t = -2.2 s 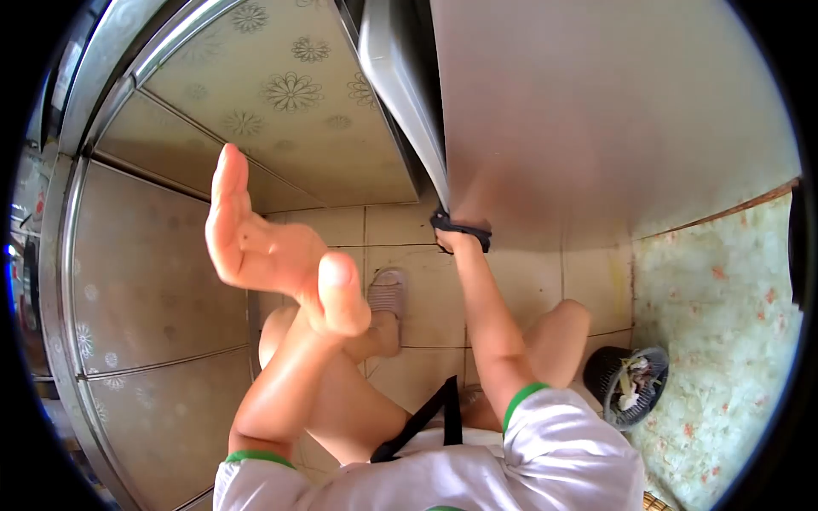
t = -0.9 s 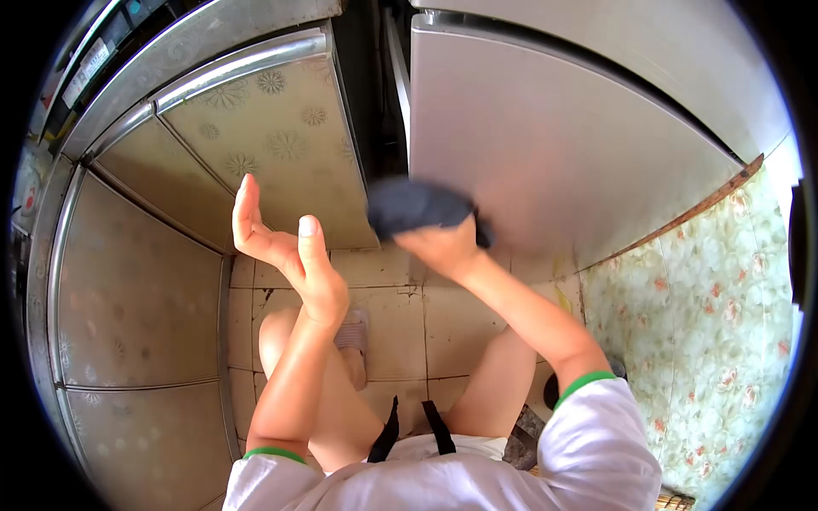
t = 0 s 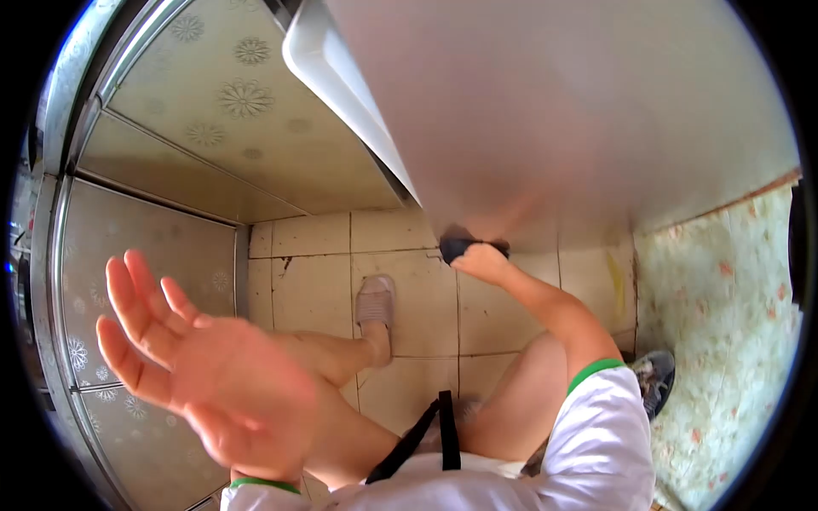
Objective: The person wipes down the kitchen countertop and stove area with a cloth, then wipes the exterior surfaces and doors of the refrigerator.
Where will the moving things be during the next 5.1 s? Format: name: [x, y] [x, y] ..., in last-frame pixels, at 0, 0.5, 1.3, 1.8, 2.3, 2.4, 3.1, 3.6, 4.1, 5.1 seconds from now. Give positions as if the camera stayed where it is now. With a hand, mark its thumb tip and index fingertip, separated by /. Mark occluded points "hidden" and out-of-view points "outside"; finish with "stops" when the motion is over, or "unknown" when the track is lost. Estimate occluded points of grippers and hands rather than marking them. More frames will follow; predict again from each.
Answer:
dark gray cloth: [460, 248] hidden [744, 213] [528, 262] [561, 176] [631, 204] [707, 216] hidden hidden hidden
left hand: [154, 392]/[99, 292] [290, 186]/[200, 143] [231, 189]/[195, 152] [262, 237]/[214, 185] [259, 154]/[195, 139] [221, 148]/[176, 139] [267, 170]/[200, 138] [240, 126]/[196, 124] [243, 129]/[184, 114] [253, 117]/[201, 118]

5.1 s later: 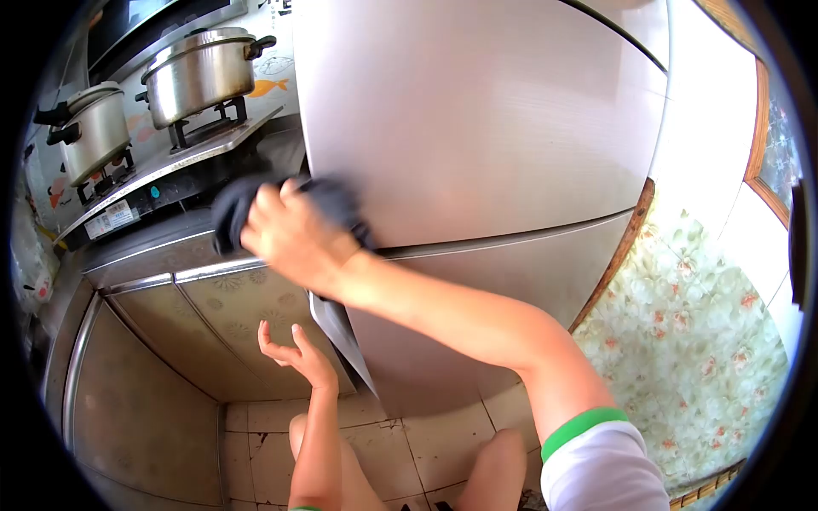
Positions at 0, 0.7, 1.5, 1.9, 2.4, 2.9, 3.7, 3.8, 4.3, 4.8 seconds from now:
dark gray cloth: [288, 204] [324, 94] [635, 220] [426, 264] [348, 296] [393, 392] [394, 361] [411, 341] [549, 179] outside
left hand: [292, 332]/[262, 325] [284, 336]/[256, 332] [263, 346]/[241, 335] [275, 344]/[249, 334] [236, 362]/[212, 354] [179, 445]/[170, 423] [286, 372]/[254, 357] [321, 363]/[294, 344] [329, 395]/[316, 370] [99, 446]/[77, 381]
right hand: [288, 220]/[294, 220] [297, 156]/[313, 145] [644, 194]/[641, 195] [389, 302]/[410, 299] [339, 324]/[342, 320] [393, 391]/[387, 389] [389, 370]/[388, 376] [411, 350]/[406, 351] [515, 195]/[510, 173] outside

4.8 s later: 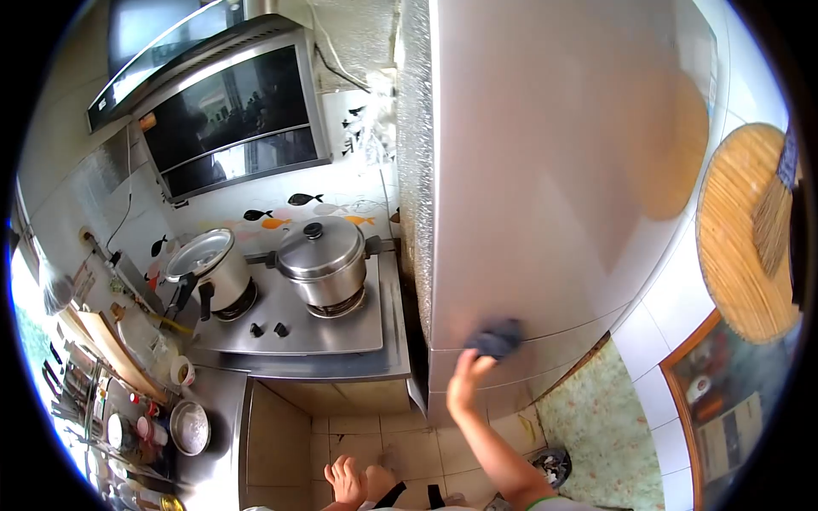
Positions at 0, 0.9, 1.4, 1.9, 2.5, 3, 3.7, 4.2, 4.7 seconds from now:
dark gray cloth: [495, 340] [441, 185] [636, 135] [717, 124] [394, 173] [694, 203] [597, 5] [520, 253] [628, 306]
left hand: [362, 473]/[352, 459] [328, 427]/[315, 406] unknown
right hand: [471, 350]/[486, 338] [428, 199]/[437, 188] unknown

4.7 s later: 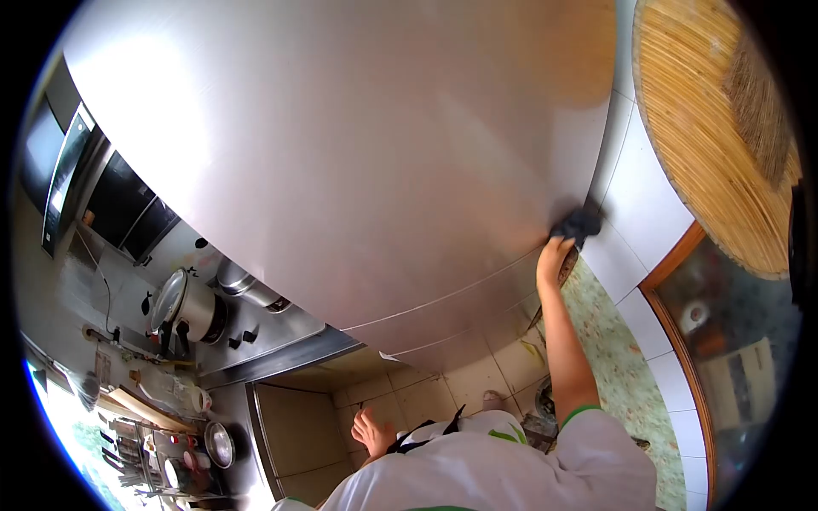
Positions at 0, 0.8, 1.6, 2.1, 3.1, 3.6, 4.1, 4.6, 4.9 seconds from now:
dark gray cloth: [576, 225] [360, 335] [577, 207] [464, 258] [387, 374] [580, 198] [324, 380] [429, 268] [284, 269]
left hand: [386, 425]/[368, 410] [350, 450]/[331, 439] [390, 431]/[374, 416] [360, 449]/[344, 434] [360, 372]/[402, 368] [363, 397]/[392, 388] [302, 334]/[299, 323] [324, 362]/[325, 352] [343, 395]/[343, 386]
right hand: [561, 226]/[572, 220] [358, 353]/[349, 349] [577, 200]/[589, 189] [440, 270]/[463, 260] [385, 391]/[389, 364] [587, 197]/[595, 188] [336, 369]/[326, 360] [411, 268]/[438, 252] [288, 288]/[266, 283]

